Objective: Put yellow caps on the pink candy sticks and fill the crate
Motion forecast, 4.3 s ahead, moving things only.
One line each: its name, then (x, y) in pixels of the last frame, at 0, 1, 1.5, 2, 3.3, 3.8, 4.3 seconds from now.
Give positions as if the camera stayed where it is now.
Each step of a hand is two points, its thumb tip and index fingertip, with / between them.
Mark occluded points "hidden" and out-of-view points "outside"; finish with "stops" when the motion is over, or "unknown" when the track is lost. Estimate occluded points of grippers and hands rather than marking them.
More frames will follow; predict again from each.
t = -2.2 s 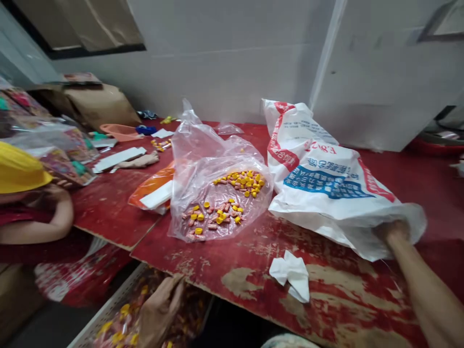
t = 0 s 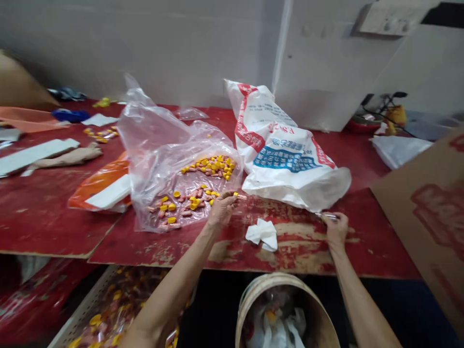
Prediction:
pink candy stick with yellow cap: (238, 195) (284, 238) (303, 236) (307, 243) (255, 248) (258, 252) (261, 255)
clear plastic tube: (330, 217) (290, 242) (308, 239) hidden (262, 249) (264, 252) (266, 255)
left hand: (237, 197)/(236, 194) (281, 243)/(288, 240) (269, 233)/(275, 229) (247, 226)/(250, 221) (256, 254)/(254, 243) (253, 253)/(256, 244) (258, 260)/(259, 250)
right hand: (323, 216)/(335, 215) (287, 244)/(283, 236) (301, 238)/(300, 238) (306, 242)/(305, 241) (259, 256)/(259, 244) unknown

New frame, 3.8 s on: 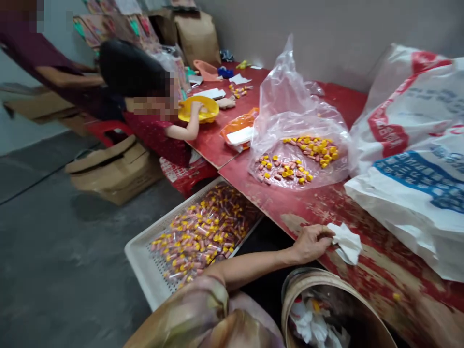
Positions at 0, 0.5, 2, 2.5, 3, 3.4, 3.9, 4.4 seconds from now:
pink candy stick with yellow cap: hidden hidden hidden hidden (319, 180) (363, 245) (367, 250) (375, 256)
clear plastic tube: hidden hidden hidden hidden (435, 254) (384, 257) (375, 257) (386, 264)
left hand: (332, 241)/(339, 237) (346, 251)/(345, 244) (302, 147)/(307, 147) (292, 153)/(297, 152) (325, 178)/(324, 178) (372, 247)/(368, 237) (371, 245)/(360, 248) (368, 236)/(364, 246)

